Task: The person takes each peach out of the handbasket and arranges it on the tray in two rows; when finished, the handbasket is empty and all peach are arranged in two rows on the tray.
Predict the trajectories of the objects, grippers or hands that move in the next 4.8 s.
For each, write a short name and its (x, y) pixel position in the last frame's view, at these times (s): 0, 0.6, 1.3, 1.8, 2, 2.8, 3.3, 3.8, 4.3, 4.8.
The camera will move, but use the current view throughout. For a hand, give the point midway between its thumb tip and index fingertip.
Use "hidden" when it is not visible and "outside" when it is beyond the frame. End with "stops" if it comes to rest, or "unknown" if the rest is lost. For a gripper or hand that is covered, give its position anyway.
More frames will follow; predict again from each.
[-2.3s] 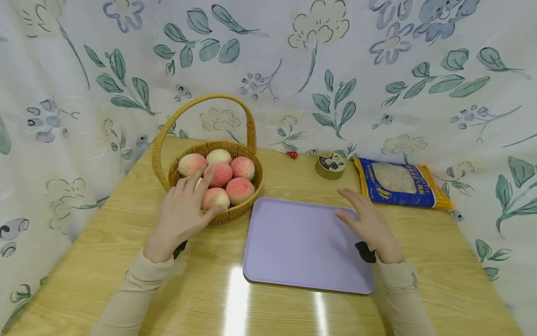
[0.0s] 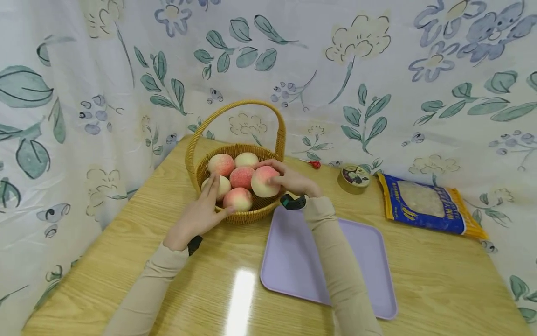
pink and cream peach: (265, 181) (306, 191) (301, 209) (304, 215) (302, 219) stops
pink and cream peach: (238, 200) (238, 200) (238, 200) (238, 200) (238, 200) (238, 200) (253, 201) (247, 202) (246, 195) (293, 181)
right hand: (255, 174) (296, 174) (284, 197) (285, 202) (295, 196) (264, 172) (242, 193) (234, 200) (234, 192) (283, 174)

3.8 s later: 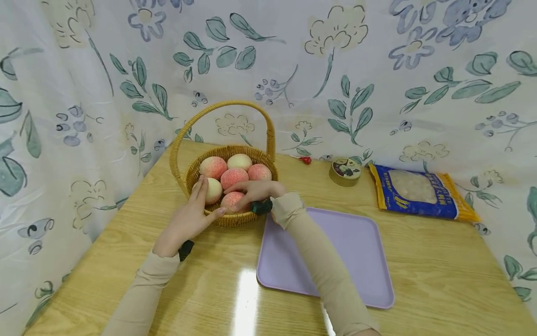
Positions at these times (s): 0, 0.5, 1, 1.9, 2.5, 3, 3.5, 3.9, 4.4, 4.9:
pink and cream peach: (234, 203) (232, 196) (278, 179) (314, 213) stops
pink and cream peach: (234, 178) (234, 178) (234, 178) (234, 178) (234, 178) (234, 178) (234, 178) (236, 187) (239, 195) (240, 198)
right hand: (223, 202) (221, 193) (270, 172) (303, 207) (310, 198) (279, 167) (237, 167) (225, 179) (229, 196) (225, 192)

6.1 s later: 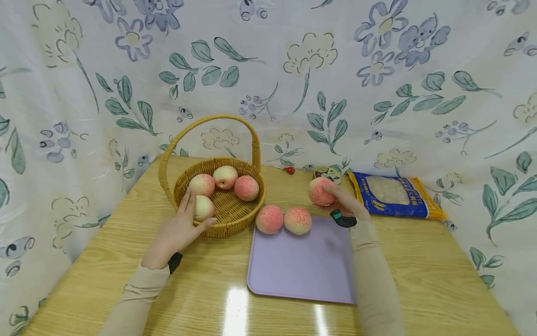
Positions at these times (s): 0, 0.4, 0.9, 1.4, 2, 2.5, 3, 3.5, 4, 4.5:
pink and cream peach: (322, 191) (329, 210) (326, 219) stops
pink and cream peach: (246, 188) (246, 188) (246, 188) (246, 188) (246, 188) (246, 188) (240, 188) (231, 191) (235, 181) (260, 171)
right hand: (312, 184) (319, 202) (315, 209) (317, 211) (316, 194) (264, 171) (231, 178) (219, 190) (225, 173) (251, 160)

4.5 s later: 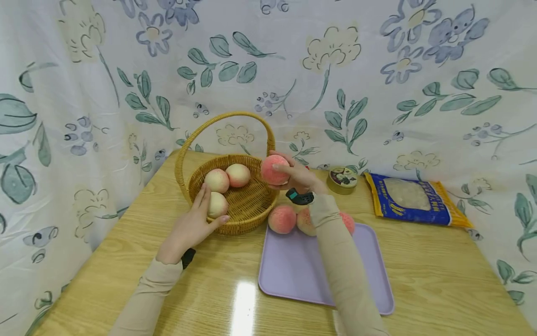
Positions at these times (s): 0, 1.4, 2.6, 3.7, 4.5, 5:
pink and cream peach: (275, 170) (376, 220) (370, 230) stops
right hand: (266, 158) (364, 206) (374, 198) (218, 182) (209, 194) (210, 193)

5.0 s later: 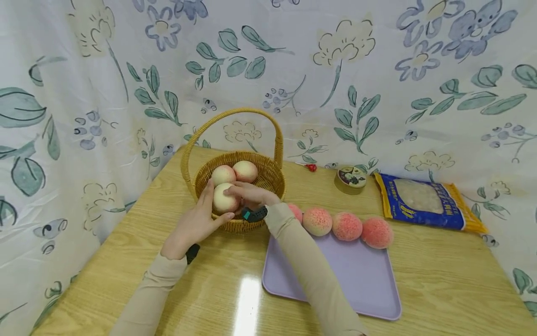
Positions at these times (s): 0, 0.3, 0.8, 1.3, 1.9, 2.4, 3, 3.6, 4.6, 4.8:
pink and cream peach: (226, 198) (228, 193) (248, 176) (277, 196) (305, 232) (304, 228) (297, 235) (283, 243) stops
right hand: (216, 190) (223, 181) (244, 163) (274, 181) (295, 222) (289, 223) (286, 237) (269, 239) (234, 159) (225, 161)

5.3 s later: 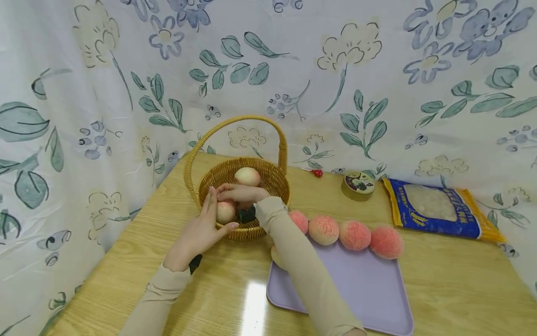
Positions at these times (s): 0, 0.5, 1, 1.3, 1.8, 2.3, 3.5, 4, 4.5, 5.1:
pink and cream peach: (224, 211) (231, 209) (235, 208) (239, 208) (273, 203) (314, 220) (322, 254) (321, 254) (321, 254) hidden
right hand: (209, 197) (218, 199) (226, 196) (224, 196) (263, 192) (303, 210) (312, 246) (319, 217) (284, 176) (248, 168)

